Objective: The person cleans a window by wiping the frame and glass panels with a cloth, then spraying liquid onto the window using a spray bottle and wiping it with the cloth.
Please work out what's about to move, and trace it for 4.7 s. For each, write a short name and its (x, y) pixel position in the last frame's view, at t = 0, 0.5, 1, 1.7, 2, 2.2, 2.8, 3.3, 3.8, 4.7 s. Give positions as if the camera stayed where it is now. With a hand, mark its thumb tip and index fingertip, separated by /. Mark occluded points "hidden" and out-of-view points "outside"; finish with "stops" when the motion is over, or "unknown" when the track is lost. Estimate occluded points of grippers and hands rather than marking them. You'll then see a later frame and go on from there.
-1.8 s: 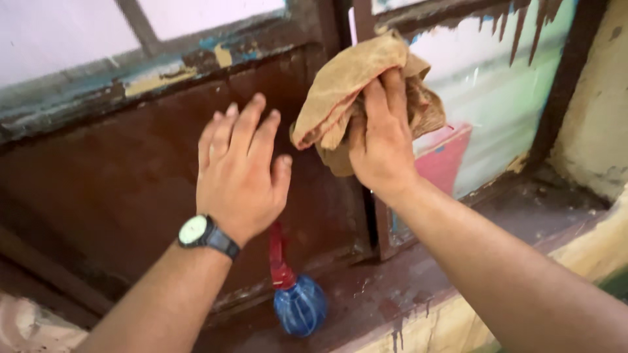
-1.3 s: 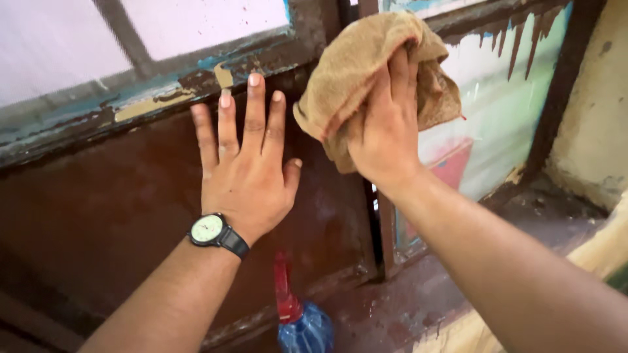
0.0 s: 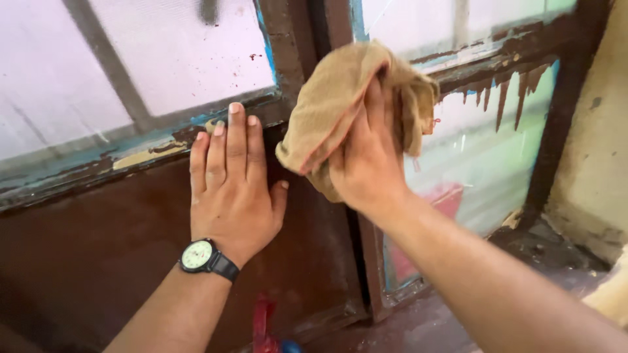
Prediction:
tan cleaning cloth: (353, 114) (371, 129) (369, 145) (368, 183) (372, 185) (376, 224) (376, 222) (382, 266) (381, 289) (382, 309)
left hand: (279, 182)/(251, 120) (275, 177)/(252, 120) (276, 173)/(251, 114) (281, 176)/(249, 115) (283, 178)/(250, 117) (285, 177)/(248, 116) (288, 181)/(249, 121) (302, 195)/(253, 138) (294, 201)/(264, 158) (301, 228)/(272, 177)
right hand: (329, 136)/(366, 79) (325, 145)/(344, 91) (349, 146)/(363, 113) (335, 205)/(362, 149) (342, 203)/(376, 144) (344, 250)/(372, 179) (357, 237)/(379, 198) (356, 281)/(373, 233) (373, 284)/(369, 261) (369, 313)/(381, 269)

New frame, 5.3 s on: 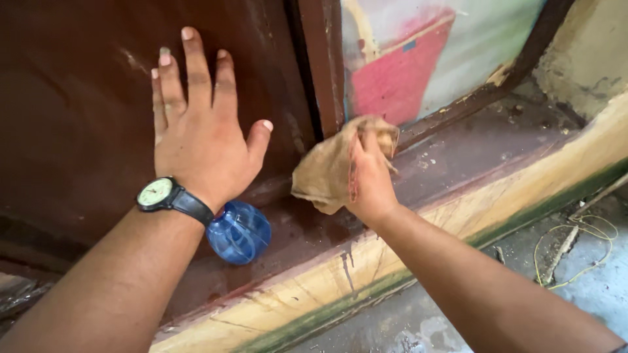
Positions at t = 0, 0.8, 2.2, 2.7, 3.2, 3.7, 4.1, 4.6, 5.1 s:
tan cleaning cloth: (343, 163) (345, 123) outside hidden hidden hidden hidden hidden hidden
left hand: (264, 124)/(221, 53) (269, 137)/(231, 66) outside unknown
right hand: (336, 175)/(344, 138) (318, 141)/(327, 89) unknown

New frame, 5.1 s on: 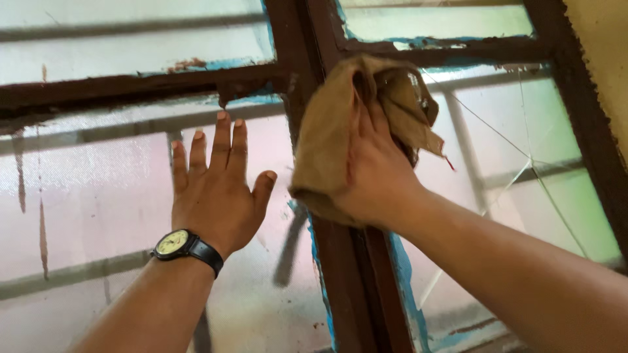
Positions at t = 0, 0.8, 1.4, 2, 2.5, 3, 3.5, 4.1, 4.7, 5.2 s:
tan cleaning cloth: (361, 133) (357, 109) (352, 86) (347, 67) (347, 69) (346, 63) (337, 55) (333, 35) (332, 28) (339, 28)
left hand: (269, 174)/(239, 121) (276, 169)/(225, 102) (279, 169)/(225, 97) (281, 172)/(217, 88) (281, 168)/(207, 72) (278, 156)/(201, 65) (271, 141)/(196, 69) (266, 132)/(194, 59) (269, 134)/(194, 62) (268, 134)/(196, 63)
right hand: (325, 156)/(333, 94) (323, 139)/(329, 77) (322, 118)/(323, 61) (318, 92)/(314, 49) (308, 95)/(315, 28) (313, 99)/(304, 57) (308, 77)/(305, 36) (302, 56)/(298, 10) (304, 46)/(307, 33) (313, 51)/(315, 26)

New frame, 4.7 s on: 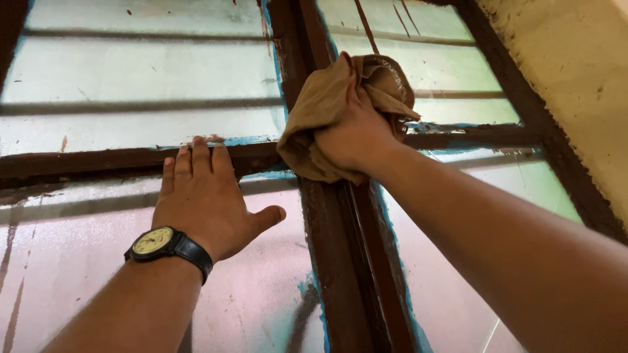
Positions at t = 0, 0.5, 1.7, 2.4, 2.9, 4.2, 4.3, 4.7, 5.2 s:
tan cleaning cloth: (343, 114) (349, 114) (359, 168) (373, 203) (384, 240) outside outside outside outside
left hand: (281, 210)/(213, 139) (280, 210)/(215, 140) (270, 214)/(225, 159) (273, 329)/(246, 247) outside/(238, 272) outside outside outside outside
right hand: (317, 127)/(319, 116) (326, 132)/(327, 111) (314, 196)/(329, 126) (338, 229)/(341, 199) (350, 283)/(353, 249) outside/(393, 333) outside outside outside

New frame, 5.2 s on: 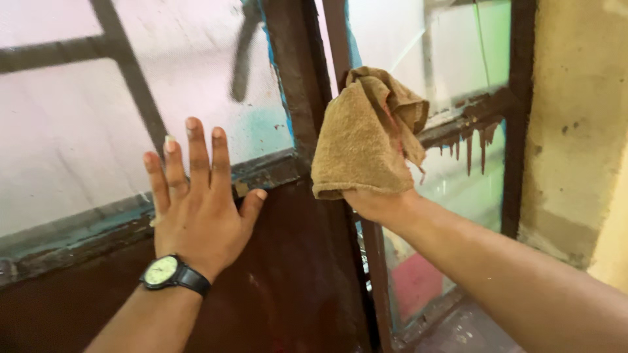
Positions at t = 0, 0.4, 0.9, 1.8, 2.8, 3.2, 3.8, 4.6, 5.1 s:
tan cleaning cloth: (369, 135) (367, 136) (365, 96) (381, 163) (377, 194) (392, 234) (391, 244) (401, 285) (409, 327)
left hand: (262, 190)/(216, 129) (268, 201)/(224, 139) (288, 200)/(224, 142) (314, 239)/(251, 166) (315, 246)/(252, 169) (326, 264)/(279, 200) (350, 308)/(311, 243) (362, 343)/(324, 284) outside/(344, 303)
right hand: (332, 158)/(344, 116) (345, 176)/(344, 126) (336, 154)/(341, 85) (363, 192)/(360, 137) (367, 226)/(363, 178) (404, 203)/(384, 185) (404, 210)/(378, 214) (406, 255)/(386, 257) (411, 299)/(393, 299)

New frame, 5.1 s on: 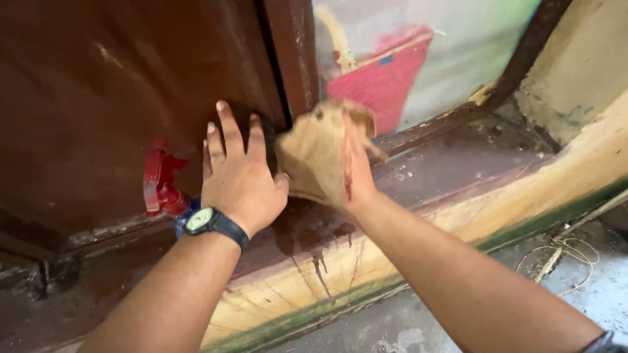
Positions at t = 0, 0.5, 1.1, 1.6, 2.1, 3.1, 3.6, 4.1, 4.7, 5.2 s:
tan cleaning cloth: (326, 153) (330, 173) (335, 176) (337, 177) (331, 167) (296, 3) outside outside hidden hidden
left hand: (282, 177)/(253, 117) (290, 191)/(269, 134) (295, 200)/(278, 151) (295, 206)/(278, 154) (289, 194)/(276, 149) (251, 66)/outside outside outside unknown
right hand: (336, 123)/(317, 121) (331, 159)/(319, 153) (345, 144)/(325, 147) (324, 180)/(321, 151) (310, 161)/(316, 156) (257, 58)/outside outside unknown

